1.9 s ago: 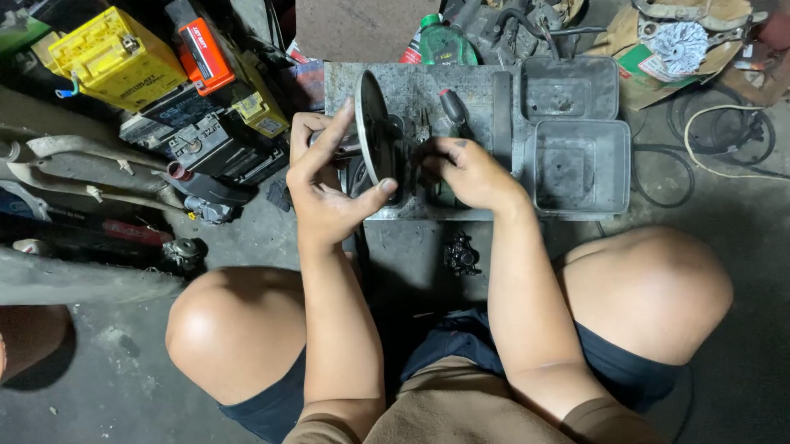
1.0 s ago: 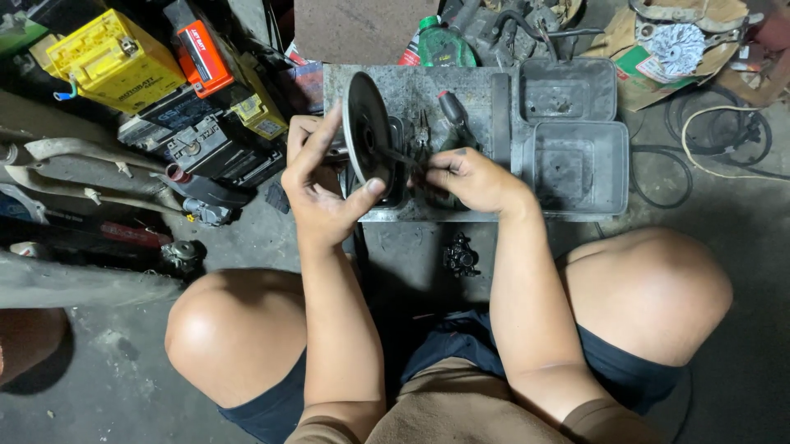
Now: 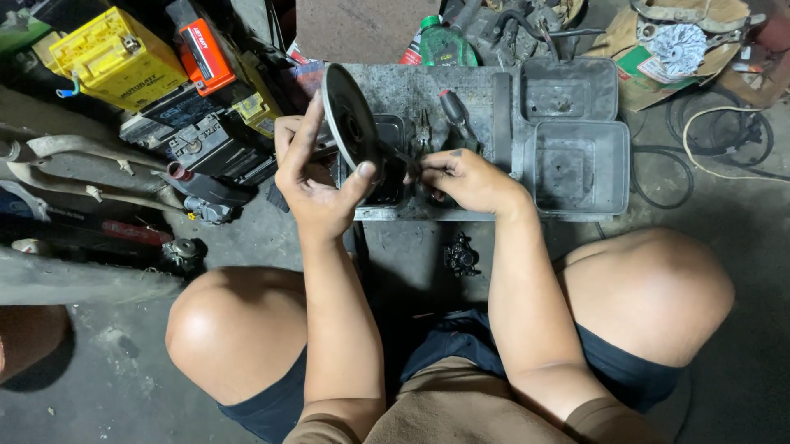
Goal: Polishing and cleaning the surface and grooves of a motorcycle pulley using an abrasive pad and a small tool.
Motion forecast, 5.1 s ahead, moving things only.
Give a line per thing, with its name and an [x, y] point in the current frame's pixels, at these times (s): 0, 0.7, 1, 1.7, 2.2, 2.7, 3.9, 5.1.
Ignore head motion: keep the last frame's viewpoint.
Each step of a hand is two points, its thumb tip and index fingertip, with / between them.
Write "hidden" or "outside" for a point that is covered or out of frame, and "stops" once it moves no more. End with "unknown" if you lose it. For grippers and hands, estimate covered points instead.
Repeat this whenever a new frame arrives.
metal pulley half with shaft: [349, 126] [356, 125] [371, 132] [343, 125] stops
dirty toothbrush: [402, 159] [405, 152] [415, 129] [415, 121] [406, 160] [411, 139] [392, 159] [400, 157]
left hand: [376, 161]/[313, 94] [381, 168]/[320, 96] [398, 171]/[345, 100] [380, 156]/[312, 92] [388, 159]/[323, 95] [382, 153]/[318, 92] [367, 157]/[309, 95] [369, 152]/[310, 92]
right hand: [424, 175]/[413, 182] [430, 165]/[418, 166] [435, 142]/[425, 138] [440, 147]/[433, 133] [408, 166]/[411, 158] [433, 154]/[423, 143] [409, 172]/[400, 171] [425, 171]/[413, 175]

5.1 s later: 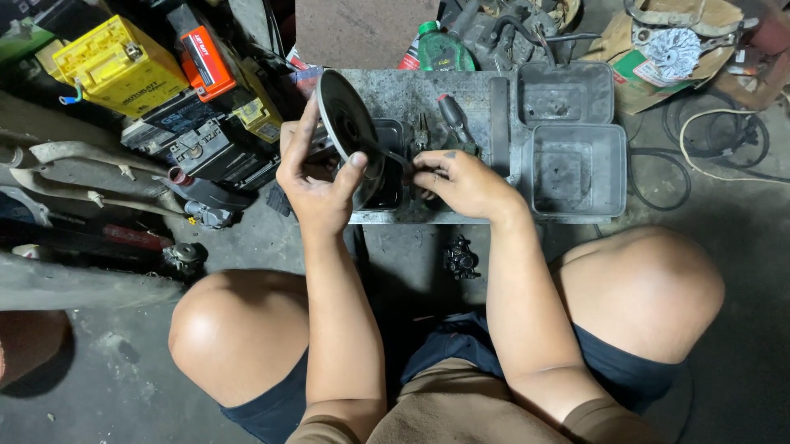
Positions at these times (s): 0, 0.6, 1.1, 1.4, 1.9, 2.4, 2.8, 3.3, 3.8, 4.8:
metal pulley half with shaft: [348, 130] [352, 132] [360, 134] [350, 132] [348, 131] [357, 129] [352, 128] [353, 129] [368, 134] [356, 135]
dirty toothbrush: [399, 159] [395, 162] [404, 141] [399, 162] [399, 159] [411, 160] [407, 161] [399, 147] [403, 147] [400, 152]
left hand: [368, 153]/[310, 95] [378, 158]/[319, 98] [386, 163]/[334, 102] [378, 156]/[318, 99] [374, 157]/[315, 98] [392, 155]/[332, 96] [381, 155]/[321, 98] [381, 158]/[324, 97] [390, 167]/[339, 101] [372, 168]/[322, 104]
right hand: [423, 172]/[412, 176] [413, 179]/[406, 186] [425, 158]/[414, 152] [420, 176]/[409, 184] [422, 172]/[411, 171] [421, 174]/[416, 166] [417, 171]/[416, 159] [412, 155]/[402, 166] [410, 158]/[403, 169] [422, 164]/[417, 172]

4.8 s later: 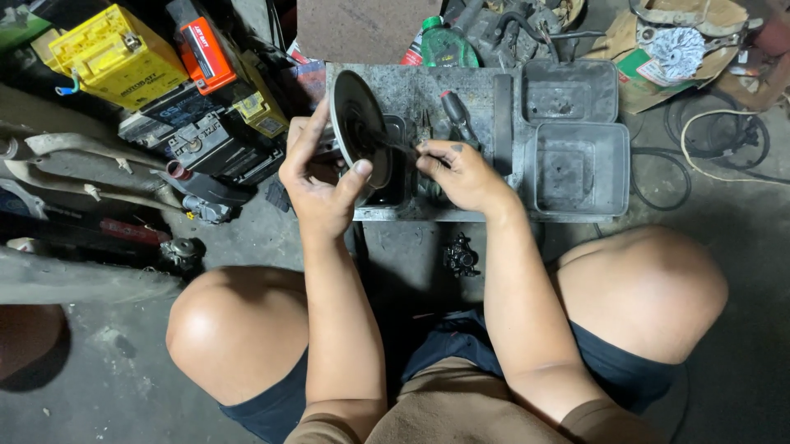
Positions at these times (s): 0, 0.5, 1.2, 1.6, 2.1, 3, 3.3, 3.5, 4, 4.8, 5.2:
metal pulley half with shaft: [360, 130] [375, 132] [379, 140] [352, 128] [365, 130] [356, 129] [350, 127] [360, 128] [374, 131] [391, 136] [408, 134]
dirty toothbrush: [402, 148] [412, 139] [416, 137] [396, 165] [400, 172] [398, 156] [397, 177] [401, 168] [412, 159] [423, 154] [432, 137]
left hand: [376, 163]/[326, 97] [404, 165]/[356, 100] [400, 182]/[359, 109] [387, 162]/[326, 97] [402, 171]/[346, 103] [393, 170]/[332, 101] [389, 163]/[326, 98] [397, 166]/[338, 99] [405, 171]/[355, 103] [422, 169]/[377, 104] [432, 170]/[396, 104]
right hand: [424, 160]/[419, 168] [420, 152]/[408, 158] [422, 151]/[415, 158] [412, 180]/[412, 192] [414, 188]/[413, 200] [411, 170]/[407, 184] [412, 191]/[419, 206] [416, 180]/[416, 193] [417, 170]/[417, 182] [422, 171]/[430, 186] [431, 146]/[431, 161]

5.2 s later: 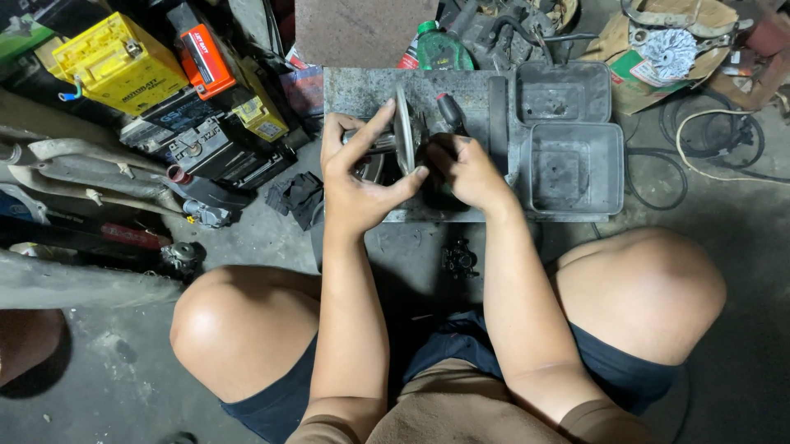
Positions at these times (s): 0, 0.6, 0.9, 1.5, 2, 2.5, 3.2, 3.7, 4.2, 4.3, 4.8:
metal pulley half with shaft: [404, 136] [429, 131] [444, 127] [450, 116] [453, 117] [452, 112] [403, 119] [366, 124] [362, 109] [362, 108] [341, 125]
dirty toothbrush: [428, 139] [460, 72] [463, 60] [443, 41] [459, 37] [463, 35] [411, 61] [424, 143] [420, 141] stops
left hand: [427, 171]/[391, 106] [448, 168]/[420, 101] [464, 165]/[439, 94] [467, 162]/[449, 88] [442, 131]/[399, 50] [430, 112]/[384, 85] [414, 144]/[381, 83] [353, 132]/[357, 80] [332, 122]/[351, 66] [339, 131]/[359, 63] [303, 141]/[337, 89]
right hand: [427, 148]/[427, 163] [466, 123]/[453, 126] [461, 105]/[455, 106] [477, 116]/[455, 116] [479, 109]/[457, 124] [473, 100]/[450, 85] [414, 127]/[417, 84] [435, 156]/[431, 142] [437, 156]/[428, 147] [432, 156]/[436, 145] [431, 154]/[424, 144]

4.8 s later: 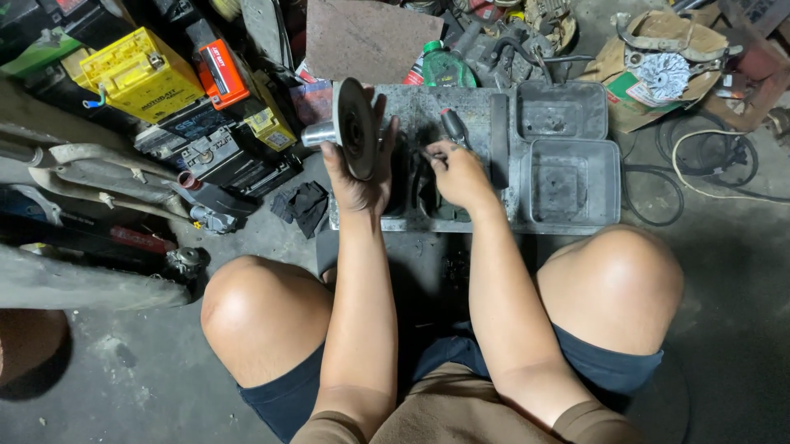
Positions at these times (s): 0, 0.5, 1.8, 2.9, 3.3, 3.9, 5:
metal pulley half with shaft: [353, 130] [362, 139] [355, 142] [404, 145] [400, 151] [365, 143] [403, 145]
dirty toothbrush: [422, 149] [386, 147] [393, 168] [462, 114] [445, 108] [435, 158] [440, 145]
left hand: [317, 143]/[351, 97] [313, 143]/[371, 104] [330, 158]/[346, 105] [397, 131]/[389, 102] [394, 131]/[380, 105] [389, 129]/[349, 111] [430, 141]/[374, 102]
right hand: [436, 162]/[429, 153] [401, 151]/[394, 164] [407, 172]/[408, 183] [427, 146]/[433, 144] [439, 139]/[434, 137] [440, 162]/[439, 167] [457, 154]/[452, 153]

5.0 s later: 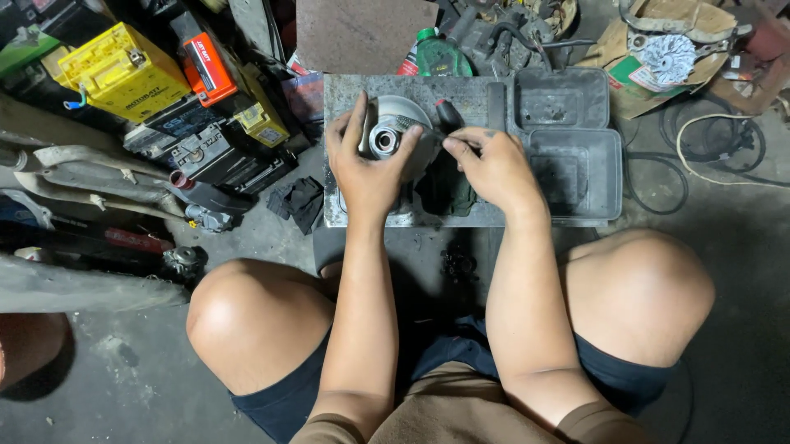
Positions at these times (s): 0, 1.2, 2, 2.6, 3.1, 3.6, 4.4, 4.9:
metal pulley half with shaft: [395, 137] [422, 146] [398, 134] [449, 161] [436, 151] [431, 143] [411, 126] [410, 128]
dirty toothbrush: [434, 136] [467, 130] [456, 133] [487, 86] [483, 89] [480, 117] [440, 161] [445, 133]
left hand: [423, 132]/[364, 92] [460, 166]/[395, 97] [427, 141]/[349, 98] [436, 164]/[436, 118] [381, 145]/[461, 126] [383, 144]/[443, 118] [386, 142]/[399, 111] [403, 153]/[400, 102]
right hand: [452, 144]/[447, 144] [482, 146]/[487, 141] [470, 147]/[475, 144] [494, 111]/[489, 115] [496, 118]/[494, 122] [491, 133]/[498, 129] [452, 165]/[451, 174] [455, 147]/[450, 147]

